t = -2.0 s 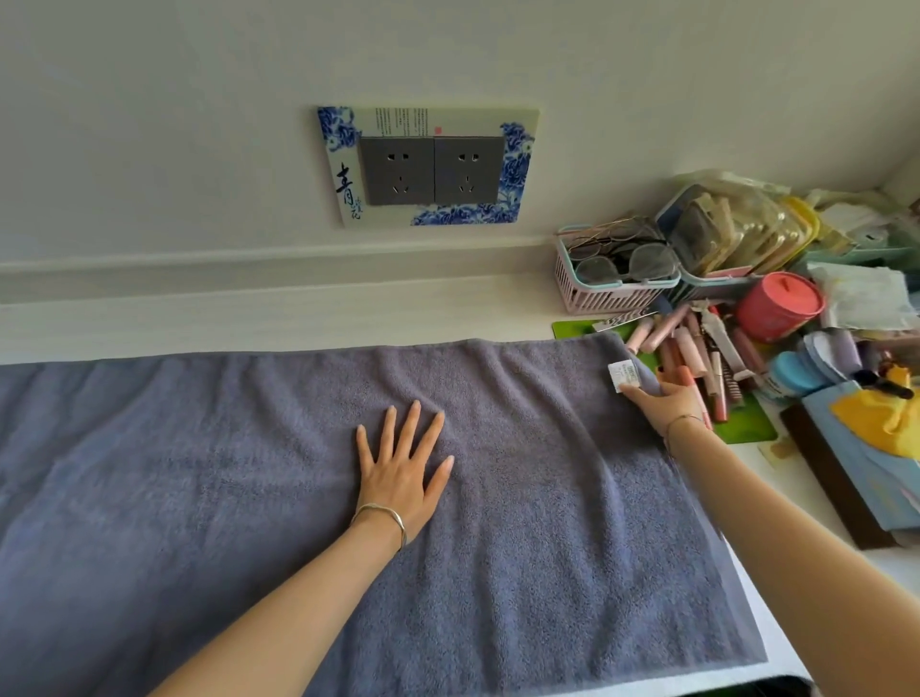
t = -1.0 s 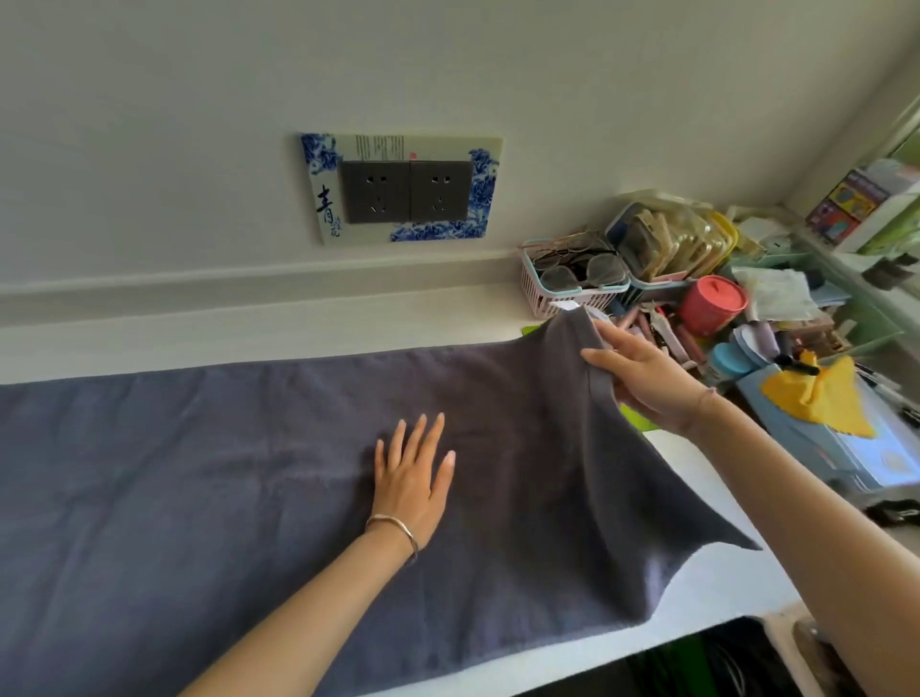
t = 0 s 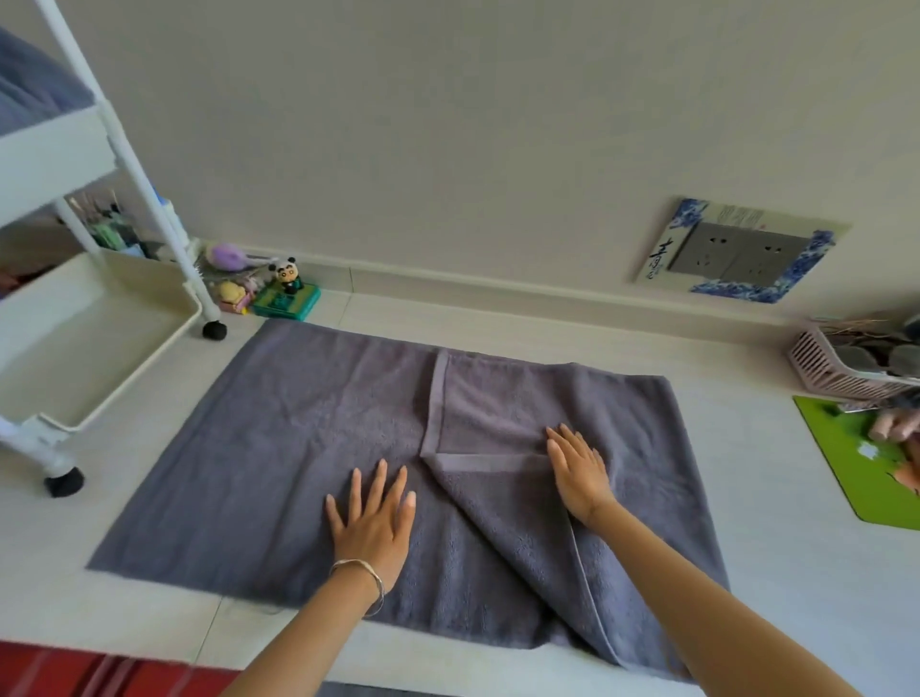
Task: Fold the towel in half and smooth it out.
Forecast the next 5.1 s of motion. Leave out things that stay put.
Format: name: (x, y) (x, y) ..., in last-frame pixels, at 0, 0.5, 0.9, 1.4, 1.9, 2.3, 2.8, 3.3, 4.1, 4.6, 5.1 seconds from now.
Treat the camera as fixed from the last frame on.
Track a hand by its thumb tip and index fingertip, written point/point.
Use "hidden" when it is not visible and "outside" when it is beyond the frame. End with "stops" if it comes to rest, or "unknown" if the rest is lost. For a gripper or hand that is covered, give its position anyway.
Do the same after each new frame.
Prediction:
gray-purple towel: (446, 489) (515, 509) (519, 507) (515, 497) (504, 507) (504, 499) (500, 456) (416, 471) (424, 470) (424, 469) (415, 474)
left hand: (409, 495)/(400, 458) (508, 527)/(492, 491) (471, 484)/(468, 482) (362, 454)/(390, 498) (397, 475)/(376, 502) (385, 467)/(367, 496) (391, 428)/(415, 434) (250, 502)/(237, 520) (259, 480)/(238, 495) (262, 484)/(231, 507) (229, 513)/(228, 521)
right hand: (551, 443)/(547, 427) (627, 482)/(633, 459) (608, 441)/(609, 443) (431, 503)/(422, 518) (489, 372)/(496, 359) (486, 371)/(474, 365) (464, 250)/(461, 247) (351, 361)/(365, 348) (378, 329)/(387, 334) (335, 338)/(348, 340) (306, 401)/(306, 380)

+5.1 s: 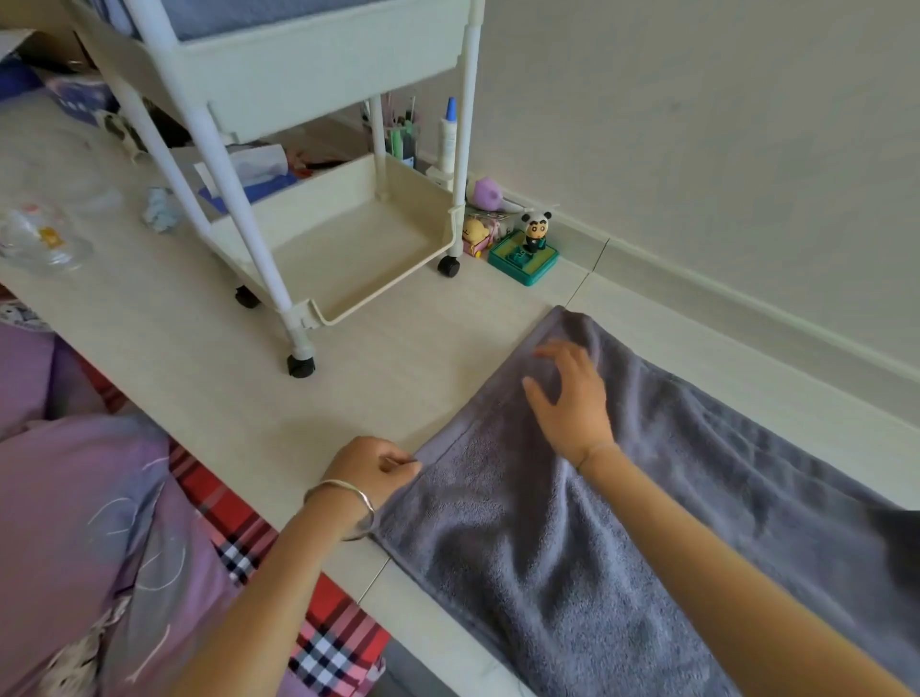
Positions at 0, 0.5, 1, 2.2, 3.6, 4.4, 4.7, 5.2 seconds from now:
gray-purple towel: (632, 525) (695, 577) (703, 599) (686, 588) (672, 543) (667, 536) (673, 535) (651, 528)
left hand: (420, 462)/(415, 468) (422, 514)/(395, 479) (509, 542)/(508, 467) (668, 458)/(654, 404) (706, 396)/(701, 379) (822, 447)/(797, 438) (830, 429)/(812, 424) (854, 528)/(835, 501)
right hand: (529, 380)/(535, 357) (548, 520)/(554, 503) (720, 681)/(734, 606) (857, 517)/(873, 489) outside outside outside (909, 530)/(890, 496)

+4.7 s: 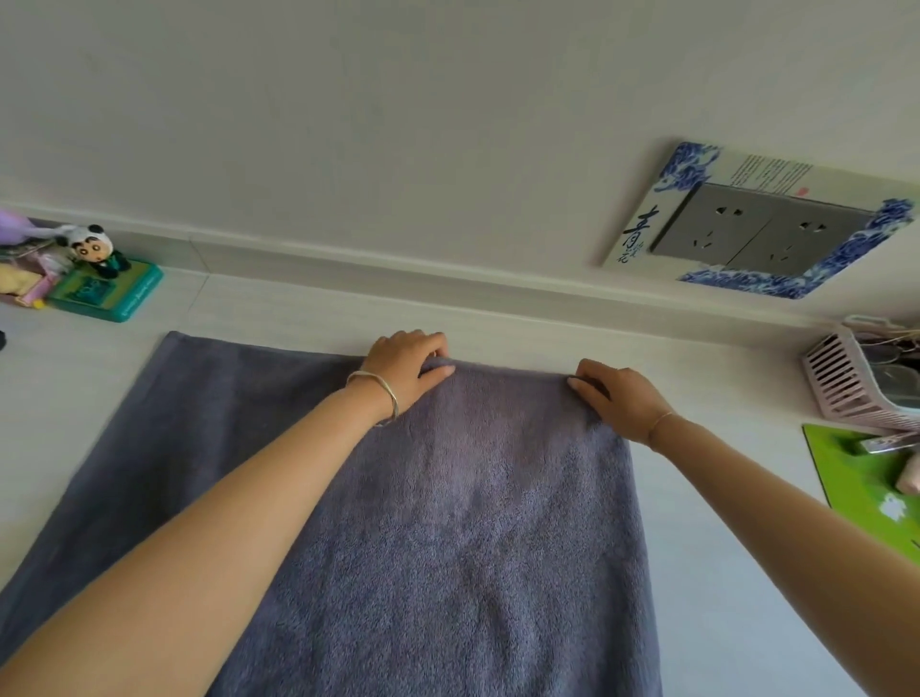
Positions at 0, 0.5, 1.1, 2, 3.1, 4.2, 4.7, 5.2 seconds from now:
gray-purple towel: (367, 525) (348, 526) (348, 526) (359, 542) stops
left hand: (451, 364)/(440, 364) (481, 453)/(480, 426) (485, 582)/(482, 538) (332, 602)/(331, 524) (247, 522)/(234, 473) (243, 484)/(247, 453) (294, 525)/(290, 476) (391, 577)/(387, 542)
right hand: (571, 379)/(585, 393) (509, 440)/(511, 405) (539, 590)/(551, 530) (624, 644)/(641, 675) (330, 466)/(345, 407) (264, 438)/(272, 389) (445, 526)/(466, 465) (627, 580)/(673, 557)

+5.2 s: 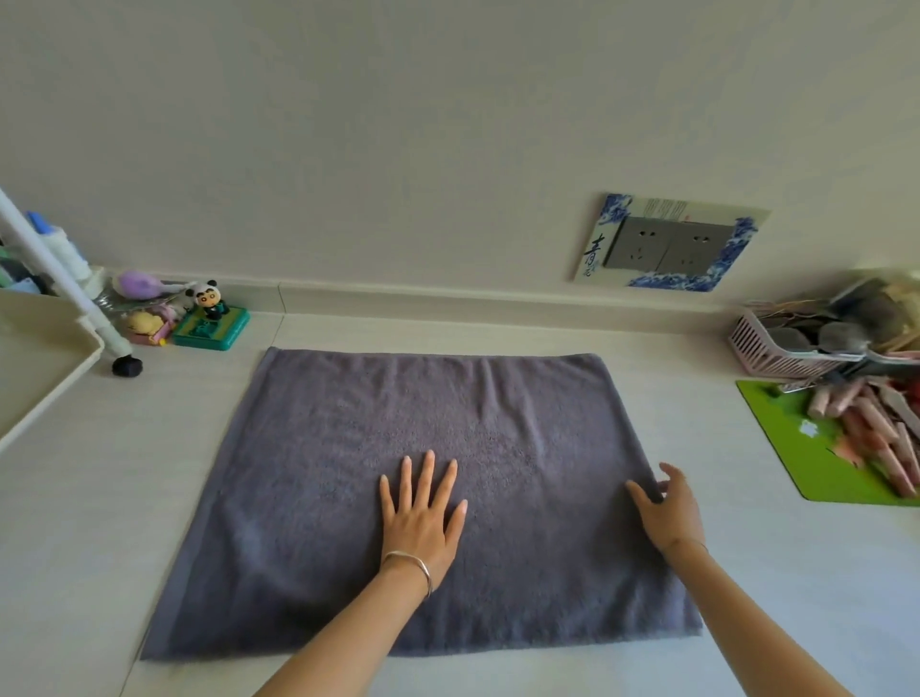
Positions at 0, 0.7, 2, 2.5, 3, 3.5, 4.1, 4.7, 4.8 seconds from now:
gray-purple towel: (428, 489) (358, 494) (484, 568) (488, 563) (493, 553) (490, 533) stops
left hand: (461, 494)/(447, 489) (214, 514)/(250, 508) (398, 567)/(388, 452) (385, 475)/(381, 477) (388, 442)/(372, 436) (456, 502)/(460, 464) (474, 542)/(476, 504) (420, 549)/(401, 504) (415, 550)/(393, 499)
right hand: (629, 487)/(658, 471) (315, 412)/(313, 381) (522, 482)/(532, 452) (602, 479)/(615, 473) (624, 447)/(629, 450) (547, 474)/(557, 440) (483, 539)/(485, 501) (605, 580)/(637, 538) (617, 583)/(652, 543)

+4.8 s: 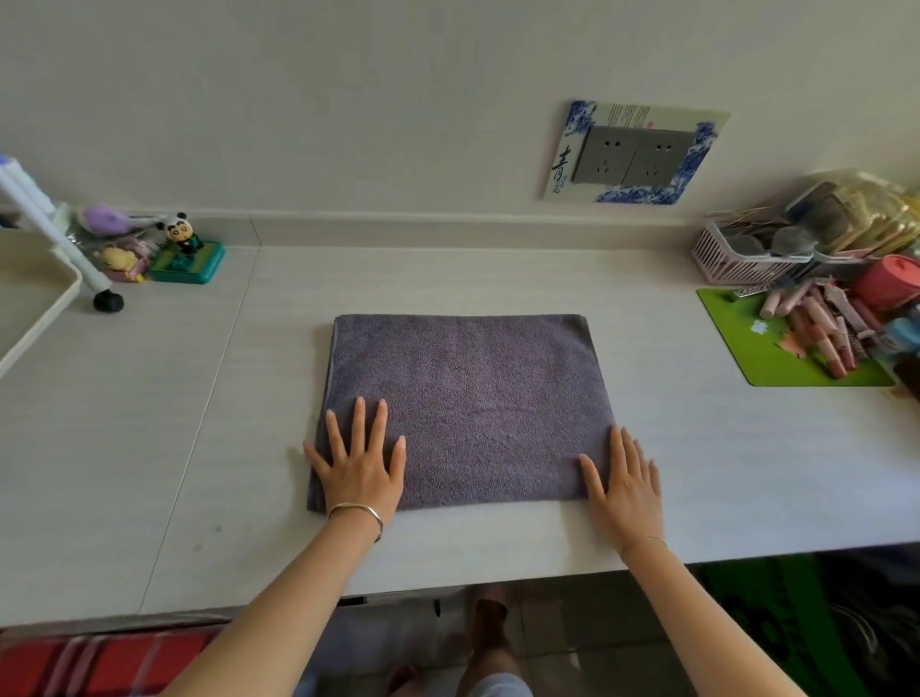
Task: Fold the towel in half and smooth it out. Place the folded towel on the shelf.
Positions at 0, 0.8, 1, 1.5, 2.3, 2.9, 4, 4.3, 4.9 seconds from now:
gray-purple towel: (463, 407) (442, 397) (419, 398) (389, 385) (384, 399) (391, 399) (218, 265) (18, 221) outside
left hand: (404, 439)/(381, 403) (389, 414)/(374, 390) (320, 405)/(325, 401) (293, 406)/(331, 399) (318, 391)/(312, 364) (372, 395)/(350, 356) (94, 55)/(74, 82) outside outside
right hand: (582, 456)/(614, 425) (539, 364)/(530, 334) (454, 367)/(448, 338) (328, 420)/(339, 360) (399, 385)/(409, 353) (424, 370)/(467, 351) (296, 231)/(287, 190) (301, 225)/(294, 243) (138, 248)/(138, 266)

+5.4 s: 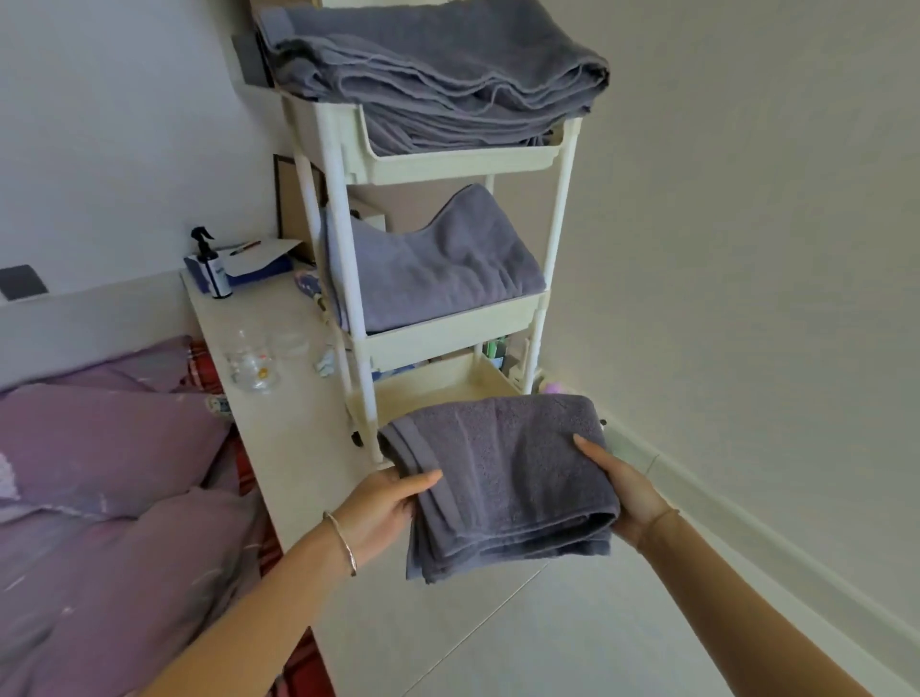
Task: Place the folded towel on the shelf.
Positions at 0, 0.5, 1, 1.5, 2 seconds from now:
gray-purple towel: (503, 481) (460, 396) (446, 393) (439, 403) (439, 403)
left hand: (438, 475)/(447, 461) (442, 395)/(399, 384) (399, 390)/(351, 370) (468, 434)/(424, 395) (465, 448)/(415, 406)
right hand: (568, 437)/(554, 446) (491, 364)/(497, 366) (487, 352)/(489, 336) (469, 409)/(472, 393) (460, 411)/(462, 384)

